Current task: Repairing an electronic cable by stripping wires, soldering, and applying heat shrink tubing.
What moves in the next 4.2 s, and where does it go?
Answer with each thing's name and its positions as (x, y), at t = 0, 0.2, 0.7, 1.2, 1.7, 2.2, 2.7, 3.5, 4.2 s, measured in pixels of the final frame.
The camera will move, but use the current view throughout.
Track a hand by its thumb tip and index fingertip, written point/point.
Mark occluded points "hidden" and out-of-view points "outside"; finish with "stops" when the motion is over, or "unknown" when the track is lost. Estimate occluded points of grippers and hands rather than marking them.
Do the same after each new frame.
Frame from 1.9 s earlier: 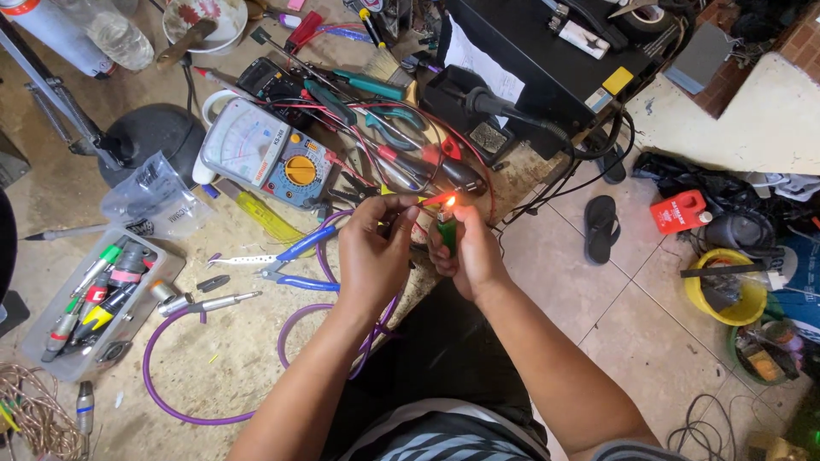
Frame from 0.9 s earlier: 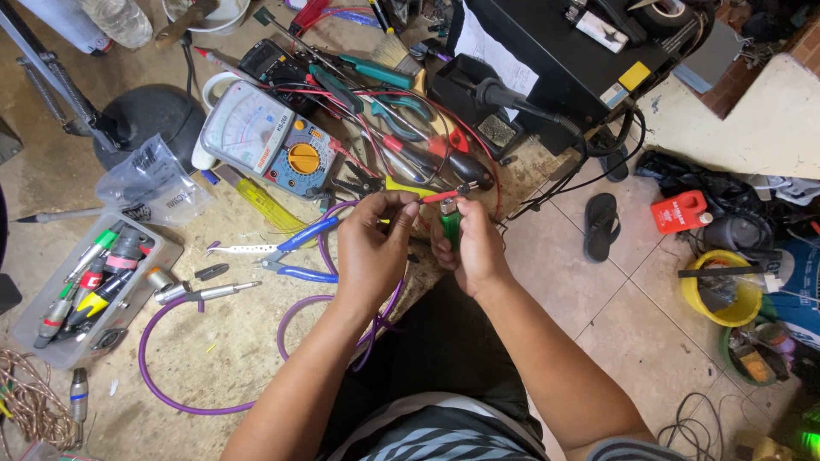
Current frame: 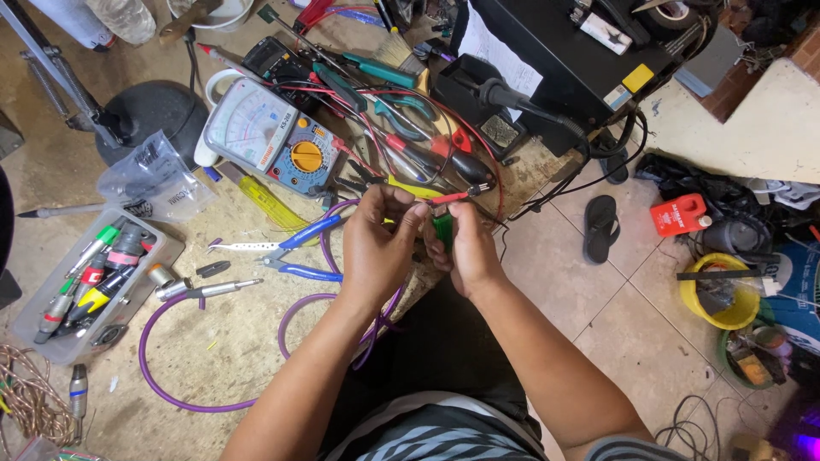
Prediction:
purple cable with red heat shrink: (433, 201) (433, 200) (433, 203) (427, 205) (424, 202) (422, 204) stops
left hand: (421, 206)/(410, 202) (421, 205)/(407, 204) (427, 209)/(407, 207) (418, 217)/(395, 224) (425, 215)/(397, 228) (420, 218)/(394, 228) (421, 217)/(392, 229) (414, 214)/(384, 227) (406, 209)/(383, 220)

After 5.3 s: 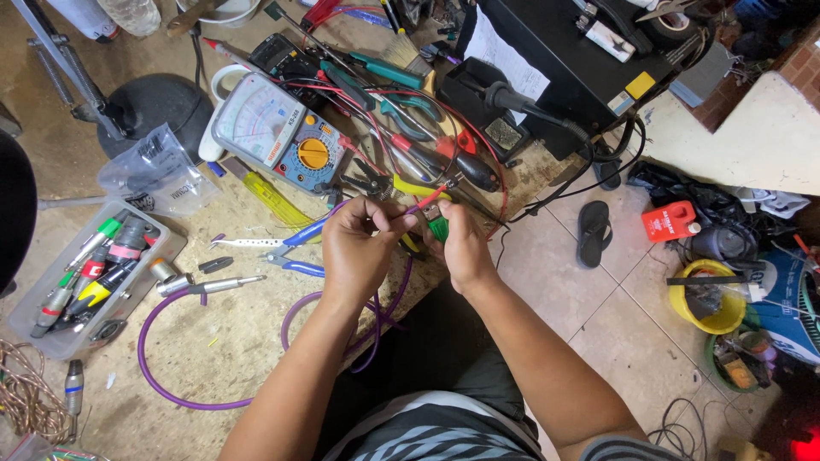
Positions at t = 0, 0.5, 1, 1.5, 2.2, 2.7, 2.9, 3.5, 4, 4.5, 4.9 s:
green lighter: (438, 227) (435, 223) (441, 191) (427, 220) stops
purple cable with red heat shrink: (418, 207) (413, 208) (372, 226) (271, 242) (295, 322) (338, 290) (341, 283) (339, 264) (300, 268) (301, 280) (301, 280)
black plastic connector insert: (215, 264) (215, 264) (215, 264) (215, 264) (215, 264) (215, 264) (215, 264) (231, 252) (278, 280) (279, 296) (301, 300)
black connector boot: hidden hidden (353, 297) (313, 312) hidden hidden hidden (370, 323) (341, 328) hidden hidden
left hand: (422, 220)/(393, 231) (412, 223)/(381, 231) (362, 238)/(344, 241) (268, 253)/(274, 225) (284, 314)/(276, 307) (276, 327)/(268, 315) (194, 308)/(197, 292) (238, 257)/(231, 243) (260, 290)/(267, 281) (286, 300)/(273, 282) (310, 312)/(298, 308)
right hand: (442, 196)/(428, 220) (447, 200)/(434, 222) (424, 200)/(434, 178) (335, 302)/(319, 289) (318, 355)/(306, 330) (362, 301)/(350, 306) (362, 294)/(350, 297) (344, 270)/(330, 267) (295, 277)/(291, 272) (297, 288)/(293, 282) (294, 286)/(292, 279)

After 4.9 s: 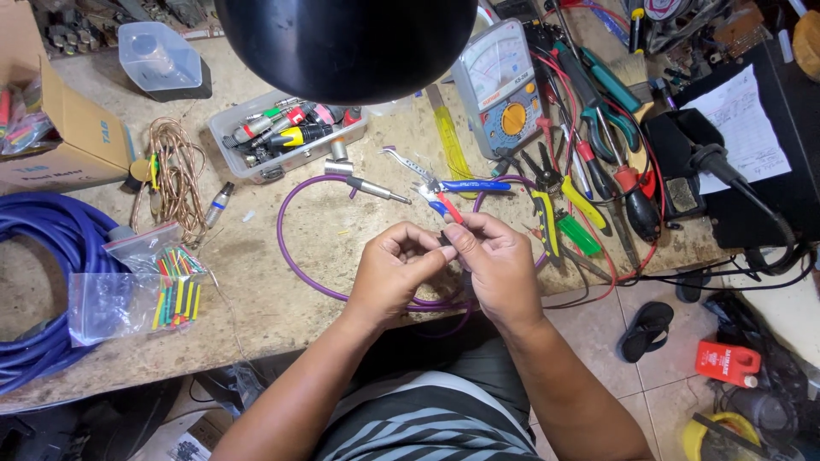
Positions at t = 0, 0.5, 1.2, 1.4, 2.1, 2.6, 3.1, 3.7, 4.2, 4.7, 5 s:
purple cable with red heat shrink: (460, 223) (453, 233) (451, 236) (442, 240) (432, 240) (435, 245) (440, 253) (440, 251) (440, 252) (437, 257) (438, 264)
black plastic connector insert: (445, 239) (430, 227) (428, 233) (420, 236) (432, 231) (439, 238) (445, 246) (446, 248) (447, 250) (449, 257) (438, 260)
left hand: (449, 255)/(438, 246) (427, 229)/(420, 214) (429, 231)/(426, 220) (421, 230)/(417, 223) (427, 235)/(423, 214) (428, 238)/(426, 213) (437, 248)/(443, 226) (439, 243)/(431, 221) (415, 240)/(415, 227) (416, 255)/(415, 233) (419, 255)/(420, 240)
right hand: (453, 224)/(450, 217) (437, 239)/(439, 229) (441, 235)/(442, 228) (441, 244)/(435, 229) (440, 239)/(437, 216) (441, 243)/(441, 226) (449, 250)/(446, 233) (446, 260)/(447, 247) (451, 262)/(450, 244) (447, 267)/(448, 249) (441, 273)/(438, 251)

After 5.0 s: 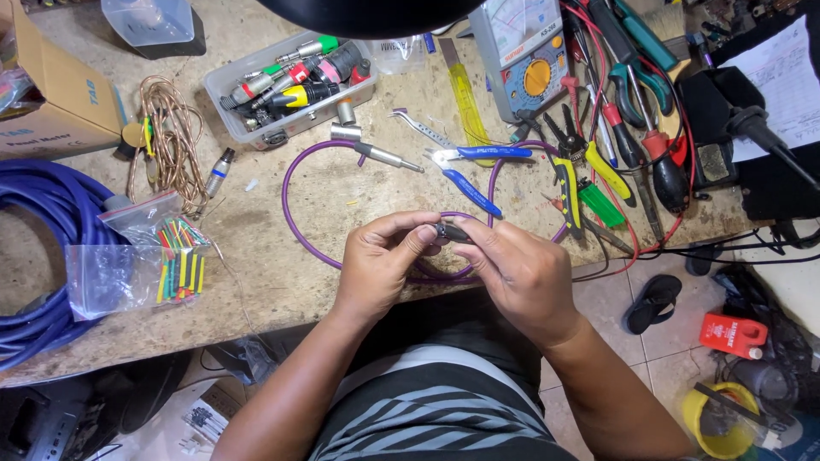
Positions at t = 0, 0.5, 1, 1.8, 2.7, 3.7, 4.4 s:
purple cable with red heat shrink: (455, 237) (452, 237) (449, 234) (479, 228) (521, 228) (505, 222) (499, 225)
black plastic connector insert: (455, 233) (449, 232) (445, 228) (456, 214) (496, 213) (478, 205) (473, 208)
silver connector shell: (346, 132) (346, 132) (346, 132) (346, 132) hidden (404, 167) (413, 178)
left hand: (434, 227)/(435, 212) (433, 223)/(432, 214) (423, 219)/(429, 212) (411, 199)/(402, 172) (366, 125)/(364, 128) (399, 171)/(401, 137) (409, 186)/(411, 151)
right hand: (459, 246)/(456, 222) (445, 244)/(445, 221) (437, 237)/(436, 217) (461, 224)/(458, 208) (496, 222)/(500, 206) (480, 216)/(485, 199) (476, 222)/(478, 205)

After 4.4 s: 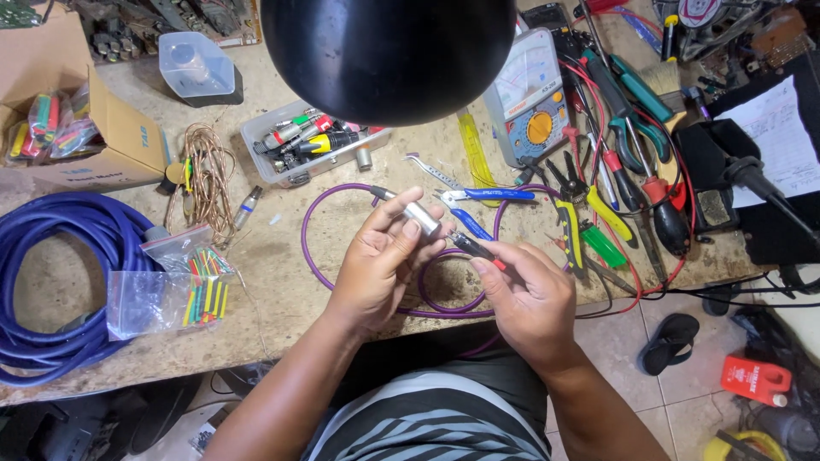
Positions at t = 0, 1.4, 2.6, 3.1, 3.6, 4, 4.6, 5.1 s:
purple cable with red heat shrink: (500, 265) (483, 269) (375, 230) (374, 247) (389, 252) (430, 268) (427, 268) (453, 254)
black plastic connector insert: (475, 248) (460, 252) (338, 216) (335, 238) (360, 242) (400, 255) (392, 257) (428, 265)
silver connector shell: (422, 219) (437, 244) (306, 210) (303, 230) (331, 234) (374, 248) (363, 252) (405, 275)
black connector boot: hidden hidden (416, 289) (458, 277) (450, 269) (474, 290) (472, 293) (516, 221)
left hand: (418, 226)/(421, 193) (441, 248)/(430, 219) (300, 212)/(302, 187) (303, 234)/(298, 202) (331, 234)/(330, 214) (371, 247)/(370, 230) (361, 251)/(361, 234) (430, 276)/(435, 256)
right hand: (478, 262)/(481, 245) (457, 257)/(457, 243) (427, 302)/(421, 279) (472, 290)/(450, 288) (469, 282)/(454, 265) (432, 280)/(425, 251) (457, 313)/(462, 259) (511, 242)/(505, 214)

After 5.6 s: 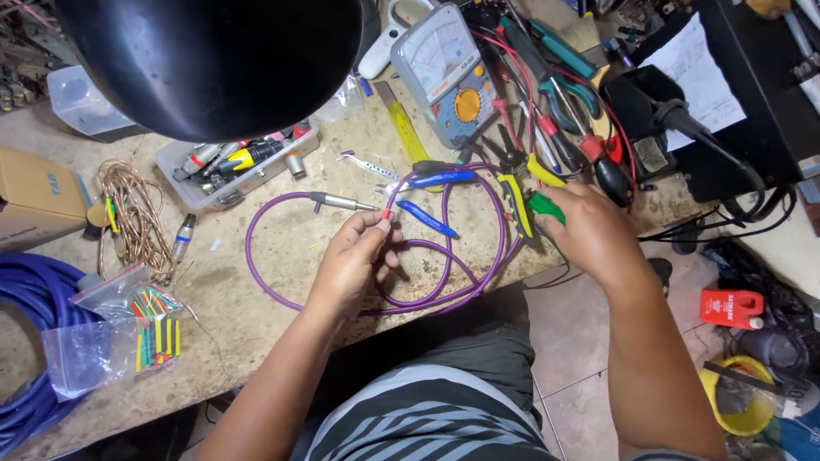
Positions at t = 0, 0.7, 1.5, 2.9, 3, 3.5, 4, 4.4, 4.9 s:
green lighter: (546, 206) (412, 249) (398, 247) (502, 158) stops
purple cable with red heat shrink: (389, 202) (395, 201) (390, 211) (376, 204) (377, 205) (351, 198) (364, 207) (376, 234) (383, 241)
black plastic connector insert: (376, 248) (371, 224) (370, 233) (358, 226) (358, 227) (347, 220) (333, 212) (350, 227) (359, 241)
silver connector shell: (355, 264) (354, 243) (354, 247) (347, 240) (341, 238) (308, 224) (302, 213) (320, 225) (327, 245)
black connector boot: (428, 168) (426, 177) (420, 185) (416, 179) (417, 181) (418, 176) (419, 200) (407, 247) (412, 238)
left hand: (384, 221)/(391, 216) (370, 234)/(361, 211) (367, 243)/(347, 206) (343, 223)/(358, 213) (343, 223)/(361, 214) (324, 220)/(320, 204) (313, 217)/(304, 191) (333, 231)/(322, 201) (343, 249)/(334, 224)
right hand: (543, 223)/(540, 192) (405, 218)/(407, 266) (399, 212)/(395, 255) (509, 156)/(514, 136) (494, 160)/(500, 133) (427, 193)/(416, 175) (431, 218)/(418, 201) (421, 250)/(409, 237) (420, 245)/(408, 228)

